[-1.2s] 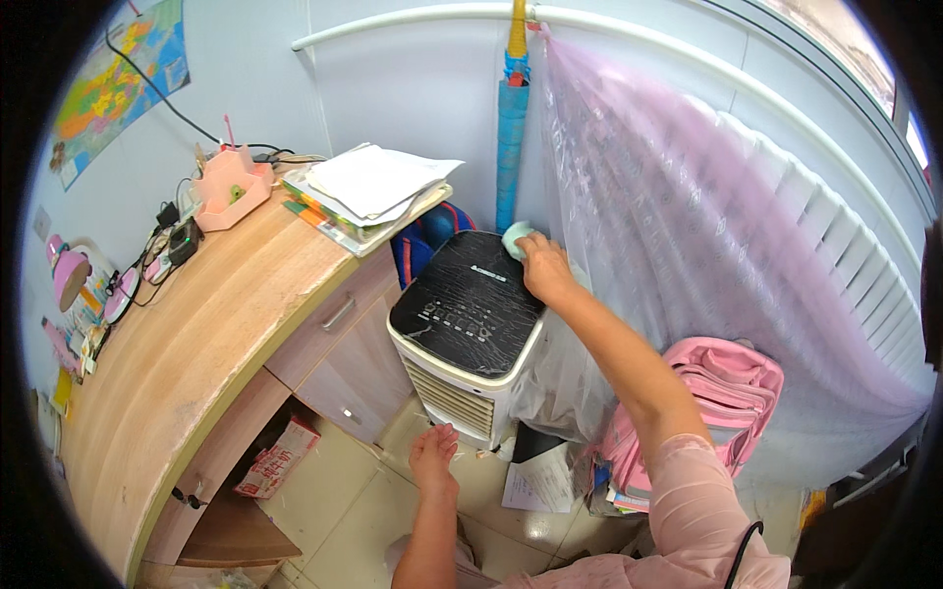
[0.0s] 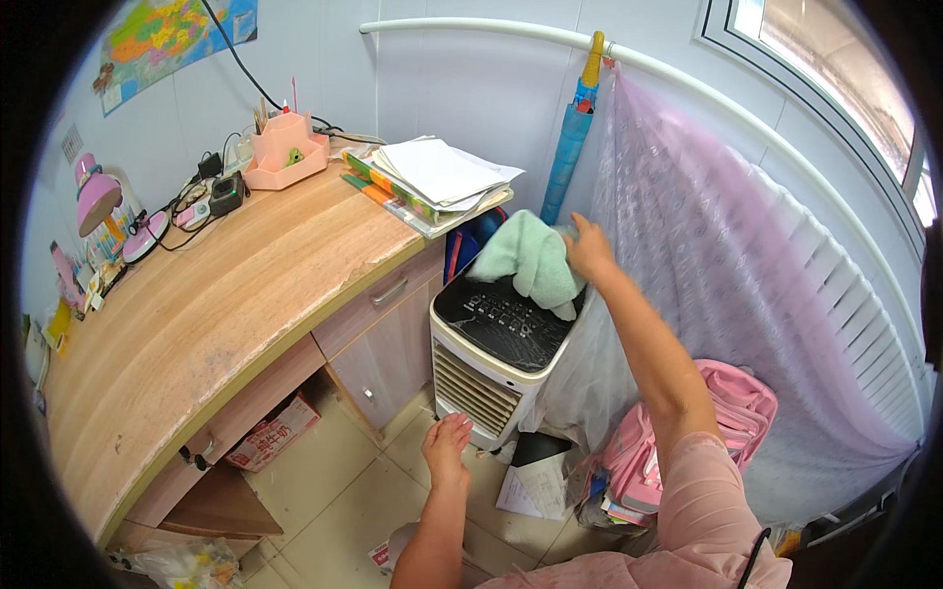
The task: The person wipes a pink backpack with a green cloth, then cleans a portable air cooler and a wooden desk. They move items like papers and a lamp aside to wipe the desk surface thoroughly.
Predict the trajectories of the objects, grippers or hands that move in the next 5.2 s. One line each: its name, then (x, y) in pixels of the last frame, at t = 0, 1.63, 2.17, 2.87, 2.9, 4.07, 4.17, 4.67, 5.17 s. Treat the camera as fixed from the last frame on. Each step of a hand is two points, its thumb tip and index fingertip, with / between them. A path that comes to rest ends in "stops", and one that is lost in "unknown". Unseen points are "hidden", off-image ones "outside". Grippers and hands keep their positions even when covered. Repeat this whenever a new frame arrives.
green cloth: (530, 261) (494, 279) (460, 308) (446, 359) (454, 366) (496, 309) (496, 310) (521, 281) (491, 286)
left hand: (449, 419)/(455, 416) (453, 421)/(461, 419) (430, 422)/(437, 418) (405, 424)/(411, 417) (403, 424)/(410, 418) (431, 417)/(438, 409) (429, 418)/(436, 411) (395, 435)/(402, 429) (376, 439)/(383, 433)
right hand: (557, 236)/(562, 215) (491, 304)/(494, 268) (468, 336)/(464, 308) (459, 392)/(455, 382) (468, 402)/(465, 391) (500, 335)/(497, 307) (498, 334)/(497, 307) (520, 291)/(521, 270) (490, 301)/(486, 276)

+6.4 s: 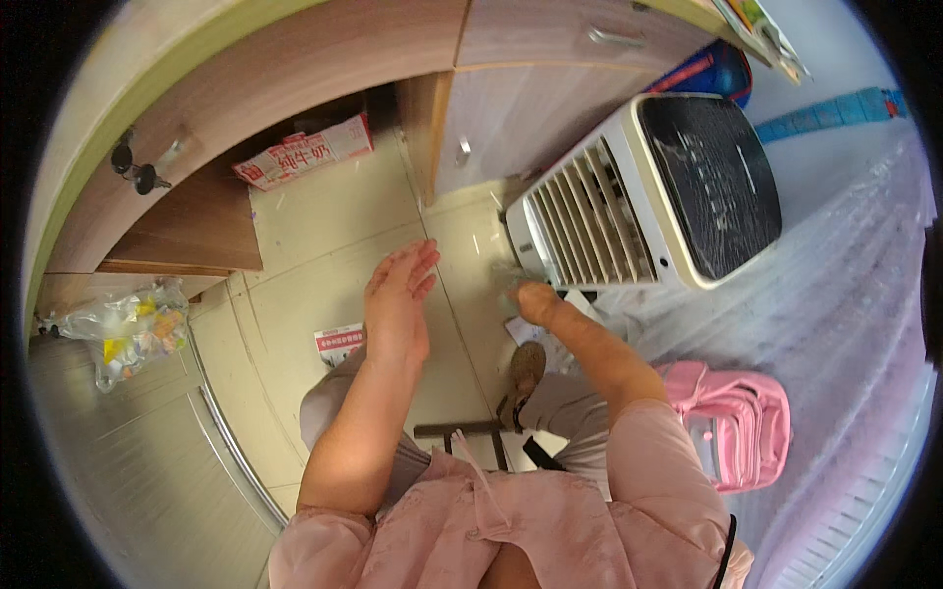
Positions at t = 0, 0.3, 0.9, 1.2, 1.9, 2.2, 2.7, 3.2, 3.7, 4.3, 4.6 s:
green cloth: (511, 283) (479, 278) (707, 219) (712, 172) (740, 227) (733, 222) (744, 222) (763, 185) (725, 190) (730, 219) (725, 218)
pink backpack: (725, 424) (725, 424) (725, 424) (725, 424) (725, 424) (725, 424) (725, 424) (725, 424) (725, 424) (713, 436) (713, 452)
bundle of papers and notebooks: (542, 324) (542, 324) (542, 324) (542, 324) (551, 357) (573, 363) (559, 362) (747, 415) (749, 493) (764, 482) (770, 504)
left hand: (409, 248)/(417, 243) (486, 264)/(467, 242) (656, 230)/(718, 220) (688, 184)/(731, 178) (718, 239)/(745, 222) (712, 230)/(740, 212) (729, 229)/(751, 210) (749, 195)/(770, 172) (704, 210)/(726, 184) (708, 231)/(729, 208) (702, 226)/(728, 205)
right hand: (519, 293)/(515, 284) (484, 328)/(470, 272) (555, 354)/(553, 343) (548, 335)/(544, 320) (544, 319)/(541, 312) (569, 324)/(566, 319) (560, 337)/(558, 336) (737, 422)/(747, 413) (737, 517)/(739, 511) (755, 470)/(768, 457) (749, 490)/(764, 482)

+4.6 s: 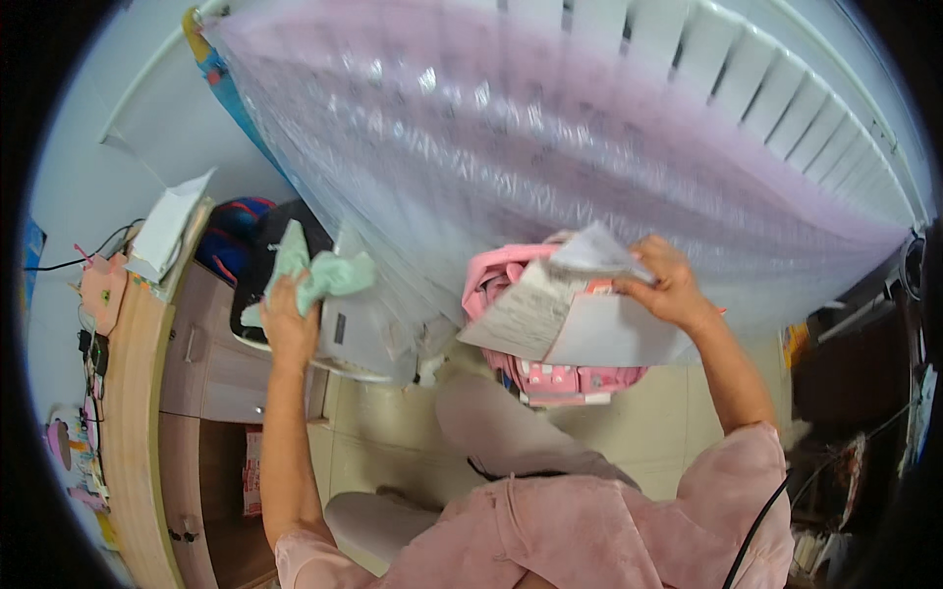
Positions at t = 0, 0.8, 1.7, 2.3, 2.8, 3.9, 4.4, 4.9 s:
green cloth: (312, 274) (276, 259) (290, 292) (294, 268) (306, 281) (301, 272) (303, 319) (276, 227)
pink backpack: (545, 324) (676, 393) (628, 365) stops
bundle of papers and notebooks: (578, 309) (723, 424) (646, 358) (541, 334) (568, 345) (571, 341) (547, 345) (489, 382)
left hand: (313, 299)/(301, 271) (284, 285)/(272, 272) (290, 302)/(284, 285) (290, 288)/(279, 280) (323, 312)/(312, 279) (305, 279)/(283, 263) (283, 329)/(281, 323) (280, 432)/(269, 414)
right hand: (623, 285)/(620, 260) (775, 388)/(777, 363) (677, 338)/(677, 327) (569, 323)/(569, 314) (608, 327)/(620, 310) (604, 329)/(614, 317) (581, 328)/(589, 305) (288, 289)/(274, 250)

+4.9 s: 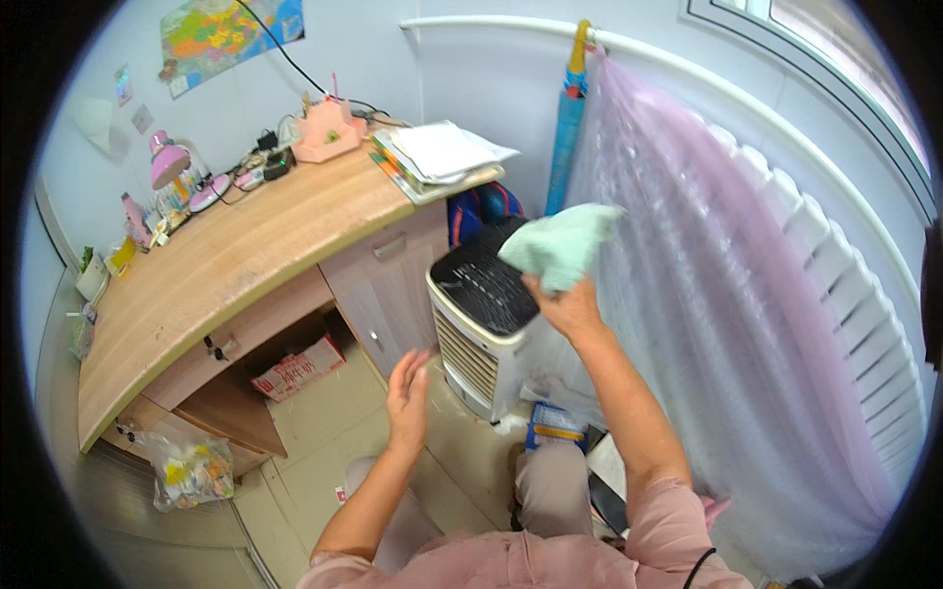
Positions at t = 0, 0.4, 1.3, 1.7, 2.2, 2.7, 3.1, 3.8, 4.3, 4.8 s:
green cloth: (561, 243) (456, 273) (336, 192) (211, 302) (235, 311) (419, 245) (460, 229) (444, 270) (428, 328) (417, 316)
left hand: (426, 372)/(420, 351) (386, 397)/(394, 398) (362, 411)/(369, 410) (347, 419)/(354, 417) (335, 426)/(342, 423) (334, 426)/(342, 423) (340, 425)/(349, 422) (348, 424)/(357, 422) stops
right hand: (533, 289)/(545, 256) (479, 301)/(464, 279) (327, 215)/(340, 198) (229, 308)/(230, 283) (268, 321)/(252, 303) (393, 256)/(395, 249) (440, 229)/(454, 218) (411, 276)/(422, 270) (431, 306)/(431, 311) (407, 320)/(416, 308)

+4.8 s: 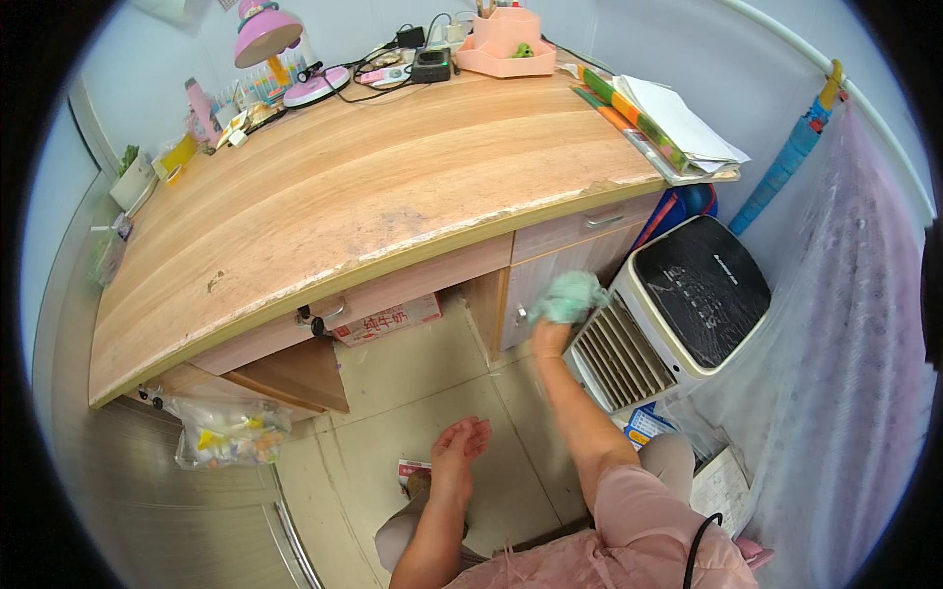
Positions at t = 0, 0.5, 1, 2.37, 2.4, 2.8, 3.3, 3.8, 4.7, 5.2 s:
green cloth: (567, 297) (542, 342) (575, 272) (419, 153) (455, 144) (459, 149) (514, 151) (528, 154) (449, 128) (435, 108)
small dark wooden stool: (548, 536) (548, 536) (548, 536) hidden hidden (562, 551) (531, 555) (517, 527) hidden hidden
left hand: (470, 422)/(479, 420) (478, 428)/(487, 426) (477, 424)/(485, 421) (434, 416)/(440, 410) (435, 415)/(442, 410) (558, 523)/(551, 522) (550, 558)/(542, 558) (528, 536)/(521, 537) (409, 455)/(413, 454) (359, 439)/(359, 435)
right hand: (555, 301)/(567, 287) (568, 317)/(551, 319) (541, 289)/(548, 272) (415, 186)/(454, 171) (430, 184)/(468, 174) (445, 181)/(478, 169) (474, 174)/(485, 166) (533, 175)/(537, 150) (432, 155)/(464, 146) (404, 133)/(435, 122)

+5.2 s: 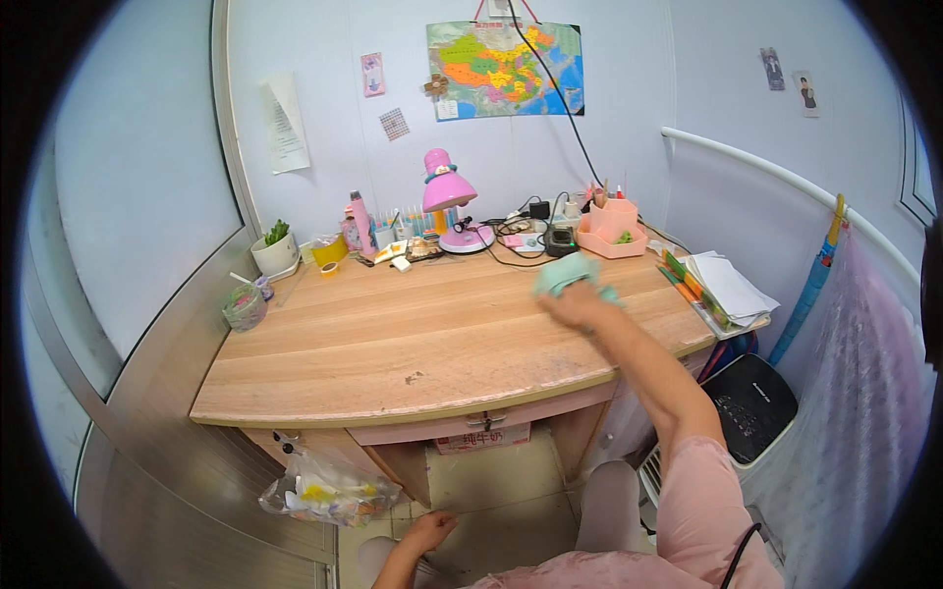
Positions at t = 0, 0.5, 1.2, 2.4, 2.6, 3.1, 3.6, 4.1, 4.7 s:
green cloth: (567, 277) (490, 305) (408, 351) (623, 405) (568, 422) (452, 447) (439, 386) (416, 361) (286, 330)
left hand: (458, 520)/(455, 518) (474, 531)/(469, 526) (457, 527)/(452, 520) (457, 521)/(449, 514) (450, 523)/(443, 515) (456, 518)/(447, 513) (454, 516)/(446, 511) (448, 486)/(448, 480) (332, 346)/(320, 330)
right hand: (547, 294)/(563, 285) (482, 329)/(489, 310) (418, 379)/(419, 360) (582, 398)/(593, 389) (541, 420)/(541, 408) (417, 441)/(411, 433) (401, 451)/(391, 419) (501, 344)/(503, 323) (525, 346)/(534, 335)

